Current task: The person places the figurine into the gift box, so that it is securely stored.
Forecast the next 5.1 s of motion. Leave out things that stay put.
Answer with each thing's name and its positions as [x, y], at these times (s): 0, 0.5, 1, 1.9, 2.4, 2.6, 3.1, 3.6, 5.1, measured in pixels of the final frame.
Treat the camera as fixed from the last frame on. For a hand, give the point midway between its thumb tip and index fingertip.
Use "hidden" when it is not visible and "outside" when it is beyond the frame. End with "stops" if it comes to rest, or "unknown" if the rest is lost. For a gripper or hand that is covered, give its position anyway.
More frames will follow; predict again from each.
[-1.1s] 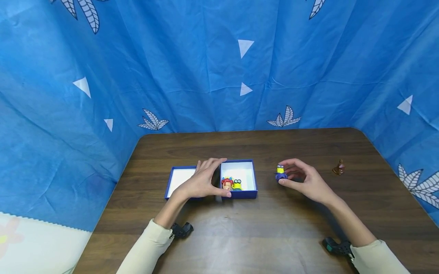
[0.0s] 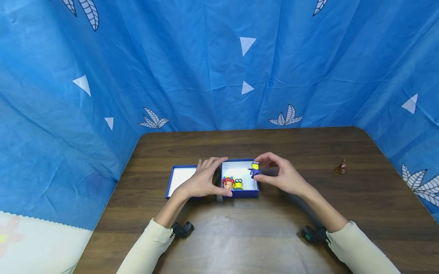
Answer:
yellow minion figurine in dark blue cape: [255, 170] [247, 173] [248, 179] [249, 184] stops
right hand: [255, 170] [247, 174] [247, 179] [248, 184] [247, 186] [247, 182] [260, 172] [295, 164] [345, 168]

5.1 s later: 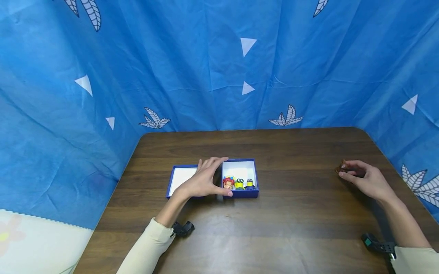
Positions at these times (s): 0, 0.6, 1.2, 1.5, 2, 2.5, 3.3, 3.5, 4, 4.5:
small brown animal figurine: [342, 167] [342, 167] [344, 163] [344, 161] [342, 157] [340, 158] [341, 158] [341, 158] [340, 159] [331, 158]
right hand: [345, 169] [344, 169] [345, 167] [347, 164] [347, 161] [342, 157] [341, 158] [341, 159] [339, 160] [332, 158]

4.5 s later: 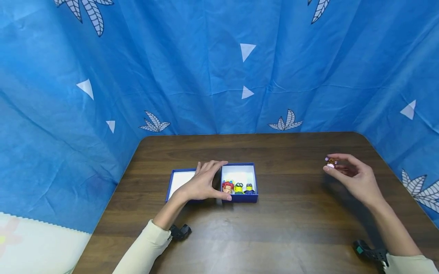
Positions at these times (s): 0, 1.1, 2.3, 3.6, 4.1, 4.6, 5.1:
small brown animal figurine: [331, 163] [301, 164] [263, 166] [244, 176] [244, 178] [244, 178] hidden
left hand: [229, 180] [229, 180] [229, 180] [229, 180] [229, 180] [230, 177] [209, 172]
right hand: [331, 163] [302, 167] [262, 169] [242, 180] [243, 180] [241, 177] [226, 173]

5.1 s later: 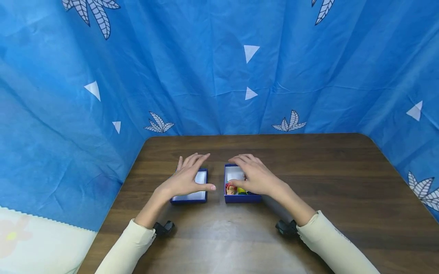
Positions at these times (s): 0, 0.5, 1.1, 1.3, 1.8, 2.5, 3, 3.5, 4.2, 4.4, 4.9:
blue gift box lid with white lining: [190, 186] [190, 186] [189, 185] [189, 185] [188, 182] [189, 172] [199, 173] [225, 171] [245, 170] [247, 170] [242, 168]
left hand: [212, 172] [184, 182] [180, 188] [180, 187] [178, 184] [177, 174] [187, 175] [213, 173] [229, 176] [228, 176] [224, 172]
right hand: [229, 173] [206, 185] [197, 185] [197, 185] [197, 180] [200, 169] [212, 170] [238, 170] [260, 170] stops

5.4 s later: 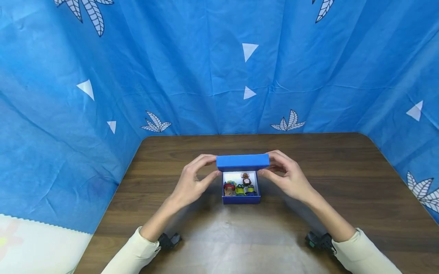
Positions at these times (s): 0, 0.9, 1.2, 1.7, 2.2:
right hand: [260, 167] [265, 157] [265, 157] [260, 166] [256, 172]

